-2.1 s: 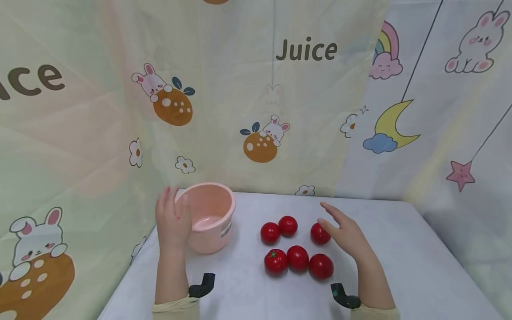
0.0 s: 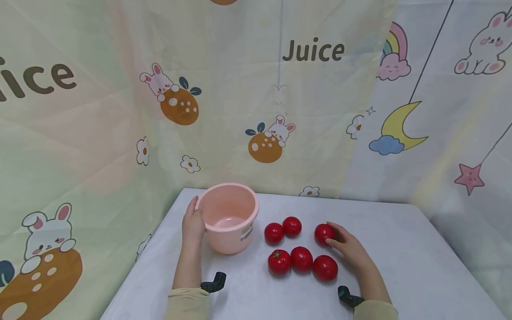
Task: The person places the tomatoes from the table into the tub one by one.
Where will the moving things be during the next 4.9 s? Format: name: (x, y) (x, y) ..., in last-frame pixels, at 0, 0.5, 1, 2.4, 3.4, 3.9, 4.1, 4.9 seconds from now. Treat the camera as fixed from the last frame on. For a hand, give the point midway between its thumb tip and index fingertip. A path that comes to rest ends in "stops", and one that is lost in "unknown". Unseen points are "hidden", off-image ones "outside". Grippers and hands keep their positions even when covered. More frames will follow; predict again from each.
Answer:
red tomato: (324, 235) (326, 233) (319, 207) (227, 206) (230, 224) stops
right hand: (329, 232) (330, 230) (327, 204) (231, 202) (222, 219) (224, 208) (228, 205) (291, 197)

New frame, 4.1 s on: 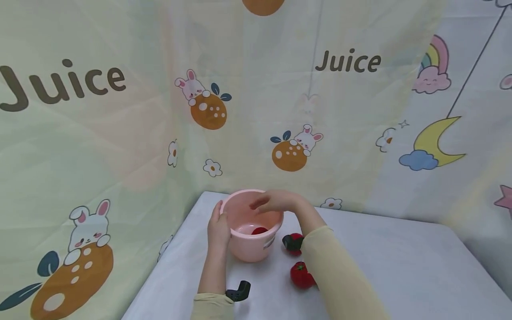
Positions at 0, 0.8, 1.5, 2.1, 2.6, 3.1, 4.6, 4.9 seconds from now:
red tomato: (353, 285) (353, 285) (353, 285) (353, 285) (353, 285) (354, 285) (354, 254) (348, 238)
right hand: (254, 211) (320, 207) (346, 253) (352, 273) (352, 278) (353, 280) (354, 250) (349, 235)

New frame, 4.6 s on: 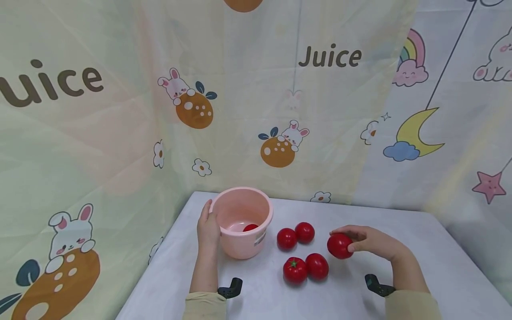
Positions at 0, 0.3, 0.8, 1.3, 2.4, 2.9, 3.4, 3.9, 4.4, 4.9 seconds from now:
red tomato: (340, 245) (334, 230) (316, 210) (286, 199) (243, 209) (242, 217) (238, 223) stops
right hand: (342, 242) (336, 228) (318, 207) (287, 196) (242, 207) (240, 217) (238, 212) (254, 203) (304, 225) (318, 257)

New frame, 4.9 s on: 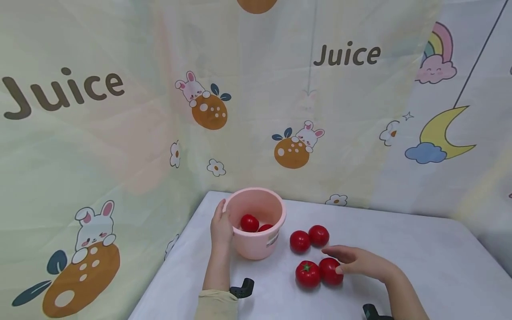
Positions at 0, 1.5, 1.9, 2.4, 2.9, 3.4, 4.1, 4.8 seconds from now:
red tomato: (330, 271) (331, 271) (332, 271) (334, 265) (335, 252) (337, 247) (337, 239) (332, 218)
right hand: (331, 262) (333, 268) (334, 268) (337, 263) (339, 250) (340, 244) (339, 234) (336, 215)

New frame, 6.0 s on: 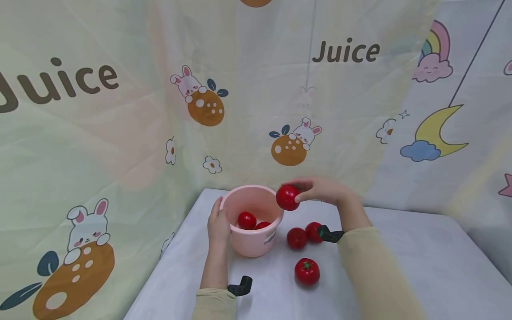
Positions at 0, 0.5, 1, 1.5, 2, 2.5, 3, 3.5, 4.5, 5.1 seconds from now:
red tomato: (288, 197) (266, 200) (259, 204) (255, 212) (254, 218) hidden hidden hidden hidden hidden
right hand: (289, 195) (268, 198) (259, 202) (253, 210) (253, 216) (252, 212) (265, 201) (295, 194) (321, 221) (321, 227)

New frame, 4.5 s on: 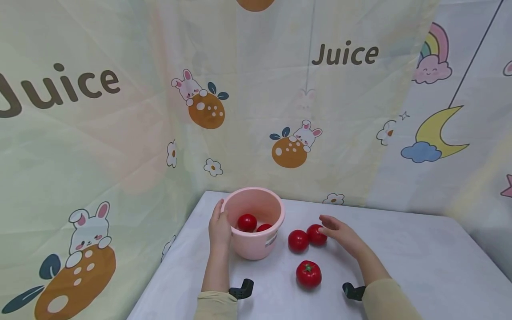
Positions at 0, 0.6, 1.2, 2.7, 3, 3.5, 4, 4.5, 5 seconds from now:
red tomato: (317, 235) (317, 235) (317, 235) (319, 228) (319, 218) (320, 205) (315, 191) (302, 185) (285, 190)
right hand: (322, 223) (322, 229) (322, 230) (323, 226) (325, 216) (325, 203) (321, 189) (306, 182) (288, 188)

